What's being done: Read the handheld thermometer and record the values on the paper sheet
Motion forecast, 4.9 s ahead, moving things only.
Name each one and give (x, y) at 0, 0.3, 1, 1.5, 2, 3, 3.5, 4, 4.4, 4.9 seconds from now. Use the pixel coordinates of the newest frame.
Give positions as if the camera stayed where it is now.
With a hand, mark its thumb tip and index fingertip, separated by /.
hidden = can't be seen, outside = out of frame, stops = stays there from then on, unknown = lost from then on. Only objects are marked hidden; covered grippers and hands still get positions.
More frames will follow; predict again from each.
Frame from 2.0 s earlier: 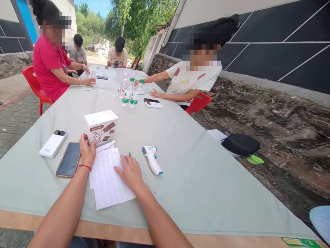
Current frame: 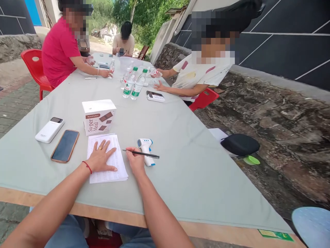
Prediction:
white Super Meal box: (99, 117) (99, 117) (99, 117) (99, 117) (99, 117) (99, 117) (98, 115) (101, 105) (108, 127) (109, 129)
white and blue handheld thermometer: (147, 150) (147, 150) (147, 150) (147, 150) (147, 150) (147, 150) (144, 144) (140, 137) (137, 140) (129, 144)
black pen: (141, 154) (138, 153) (136, 154) (137, 153) (136, 153) (134, 155) (131, 152) stops
right hand: (127, 151)/(127, 150) (125, 152)/(125, 153) (125, 154)/(125, 155) (126, 154)/(126, 154) (126, 154)/(126, 155) (127, 151)/(127, 150) (138, 148)/(141, 140) (134, 144)/(138, 137) (128, 147)/(124, 148) (124, 148)/(121, 154)

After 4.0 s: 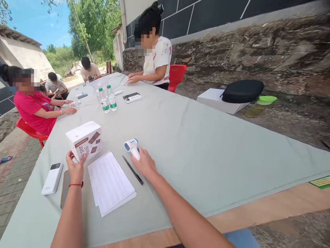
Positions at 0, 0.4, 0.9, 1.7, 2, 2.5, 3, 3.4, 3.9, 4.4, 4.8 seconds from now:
white Super Meal box: (85, 141) (98, 157) (100, 158) (101, 159) (100, 159) (99, 159) (100, 160) (96, 159) (85, 147) (89, 143) (90, 146)
white and blue handheld thermometer: (134, 149) (122, 160) (120, 165) (121, 165) (120, 165) (120, 167) (119, 168) (115, 177) (113, 180) (122, 164) (143, 155)
left hand: (86, 154)/(74, 151) (93, 166)/(92, 164) (99, 169)/(93, 165) (102, 169)/(94, 164) (101, 169)/(93, 164) (102, 171)/(97, 163) (102, 173)/(93, 163) (98, 170)/(95, 164) (89, 157)/(85, 154) (92, 155)/(87, 154) (101, 171)/(102, 164)
right hand: (134, 157)/(135, 148) (121, 167)/(121, 169) (119, 170)/(122, 176) (120, 171)/(120, 172) (120, 172)/(119, 172) (119, 173)/(120, 175) (119, 174)/(120, 175) (120, 189)/(118, 188) (119, 194)/(118, 189) (123, 171)/(122, 164) (145, 161)/(147, 154)

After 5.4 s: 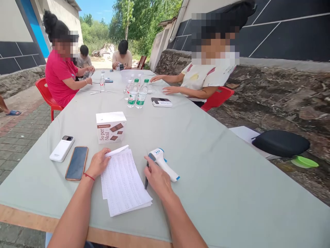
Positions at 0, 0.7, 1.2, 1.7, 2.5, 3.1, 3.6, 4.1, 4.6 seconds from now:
black pen: (146, 176) (155, 166) (154, 171) (148, 174) (146, 174) (146, 174) stops
white printed paper sheets: (124, 180) (121, 181) (115, 180) stops
left hand: (109, 157)/(111, 154) (111, 158)/(113, 150) (128, 182)/(129, 164) (130, 176)/(130, 169) (131, 178)/(132, 172) stops
right hand: (148, 167)/(144, 160) (151, 160)/(145, 159) (141, 167)/(143, 166) (137, 173)/(137, 174) stops

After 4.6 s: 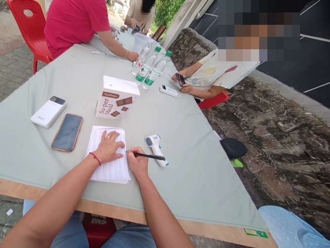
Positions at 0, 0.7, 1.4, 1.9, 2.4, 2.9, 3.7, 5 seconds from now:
white Super Meal box: (117, 98) (117, 98) (117, 98) (117, 98) (115, 97) (118, 100) (116, 128) (117, 127)
white and blue handheld thermometer: (156, 149) (156, 149) (156, 149) (156, 149) (152, 141) (156, 134) (130, 149) (119, 156)
black pen: (146, 155) (145, 155) (146, 155) (134, 156) stops
left hand: (121, 155)/(123, 149) (121, 155)/(123, 149) (121, 155)/(123, 149) (113, 137)/(113, 134) (107, 114)/(98, 98) (106, 113)/(97, 105) (107, 134)/(105, 126) (106, 134)/(103, 126)
right hand: (130, 153)/(130, 153) (130, 152)/(130, 153) (130, 153)/(130, 154) (137, 149)/(132, 141) (146, 148)/(152, 140) (148, 143)/(152, 135) (124, 150)/(120, 149) (110, 154)/(110, 153)

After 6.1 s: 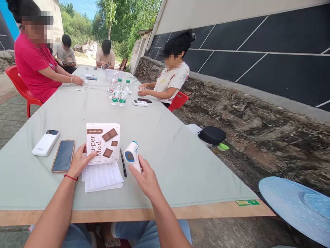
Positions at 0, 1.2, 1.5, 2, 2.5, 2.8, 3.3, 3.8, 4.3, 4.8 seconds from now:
white Super Meal box: (103, 143) (102, 124) stops
white and blue handheld thermometer: (133, 156) (149, 162) stops
black pen: (123, 163) (132, 161) (134, 161) (141, 162) (138, 162) stops
left hand: (97, 152)/(93, 145) (115, 172)/(114, 162) (114, 178)/(114, 161) (116, 179)/(116, 165) stops

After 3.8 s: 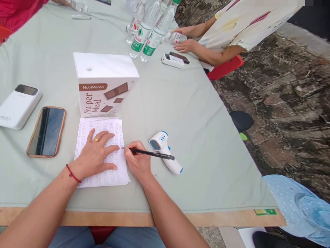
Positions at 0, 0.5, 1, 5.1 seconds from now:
white and blue handheld thermometer: (164, 151) (164, 151) (164, 151) (122, 138)
black pen: (149, 153) (150, 152) (149, 152) (97, 159)
right hand: (126, 149)/(130, 153) (127, 150)/(130, 153) (127, 150)/(129, 153) (108, 135)/(108, 145)

